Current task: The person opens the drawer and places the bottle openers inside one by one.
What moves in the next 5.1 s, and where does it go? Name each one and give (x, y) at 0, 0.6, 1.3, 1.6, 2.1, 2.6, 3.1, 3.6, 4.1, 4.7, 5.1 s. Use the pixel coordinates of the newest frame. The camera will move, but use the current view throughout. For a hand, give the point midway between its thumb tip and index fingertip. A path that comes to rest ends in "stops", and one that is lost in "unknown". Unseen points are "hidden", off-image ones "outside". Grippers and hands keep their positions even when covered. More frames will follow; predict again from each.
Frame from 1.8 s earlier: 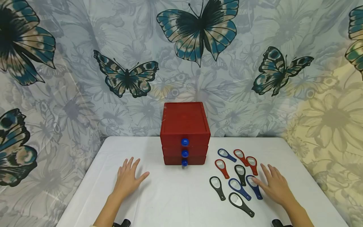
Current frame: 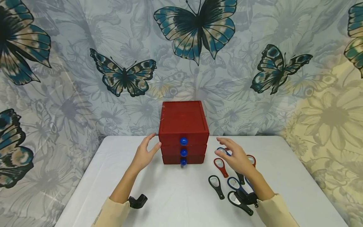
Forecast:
red drawer with blue knob: (184, 139) (184, 139) (184, 139) (184, 139) (184, 142) (185, 149) (185, 154) stops
left hand: (163, 138) (164, 130) stops
right hand: (221, 145) (206, 144) (188, 145) (187, 144) (187, 149) (188, 165) (187, 174) (188, 175) (221, 183) (255, 162) (258, 170)

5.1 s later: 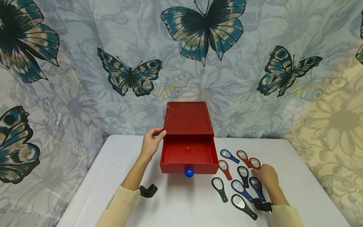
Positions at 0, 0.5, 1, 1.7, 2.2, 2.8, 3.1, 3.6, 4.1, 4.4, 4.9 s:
red bottle opener: (256, 165) (256, 166) (256, 165) (256, 158) (249, 143) (239, 126) (227, 124) (202, 131) (184, 143) (178, 150) (176, 158)
right hand: (264, 173) (266, 174) (266, 173) (264, 164) (257, 148) (248, 131) (237, 129) (212, 135) (193, 148) (186, 154) (183, 160)

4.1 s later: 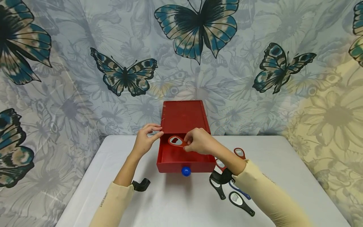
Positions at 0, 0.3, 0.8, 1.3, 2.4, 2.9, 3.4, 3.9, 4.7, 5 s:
red bottle opener: (180, 143) (175, 150) (173, 158) stops
right hand: (190, 147) (182, 153) (179, 159) (187, 144) (236, 132) (240, 141) (247, 151) (249, 160) stops

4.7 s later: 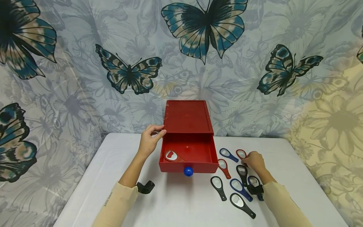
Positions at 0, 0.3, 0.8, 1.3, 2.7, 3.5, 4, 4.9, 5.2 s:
red bottle opener: (243, 156) (244, 155) (245, 149) (243, 136) (225, 118) (201, 128) (191, 139) (186, 152) (186, 152)
right hand: (250, 162) (251, 161) (252, 154) (250, 139) (233, 122) (210, 132) (200, 143) (192, 152) (196, 146)

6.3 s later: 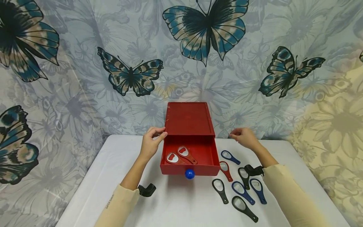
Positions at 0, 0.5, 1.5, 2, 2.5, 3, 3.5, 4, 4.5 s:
blue bottle opener: (230, 157) (230, 157) (229, 157) (229, 157) (232, 149) (233, 142) (233, 136) (230, 131) (223, 130)
right hand: (235, 136) (236, 151) (238, 161) (238, 161) (240, 154) (241, 146) (241, 139) (239, 135) (232, 134)

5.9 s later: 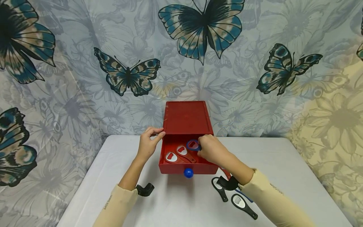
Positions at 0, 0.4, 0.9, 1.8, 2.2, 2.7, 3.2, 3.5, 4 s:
red drawer with blue knob: (188, 156) (188, 156) (188, 156) (188, 156) (188, 156) (188, 156) (189, 155) (188, 153) (188, 147)
right hand: (205, 152) (206, 152) (204, 153) (198, 158) (194, 177) (191, 188) (191, 178) (191, 173) (192, 160)

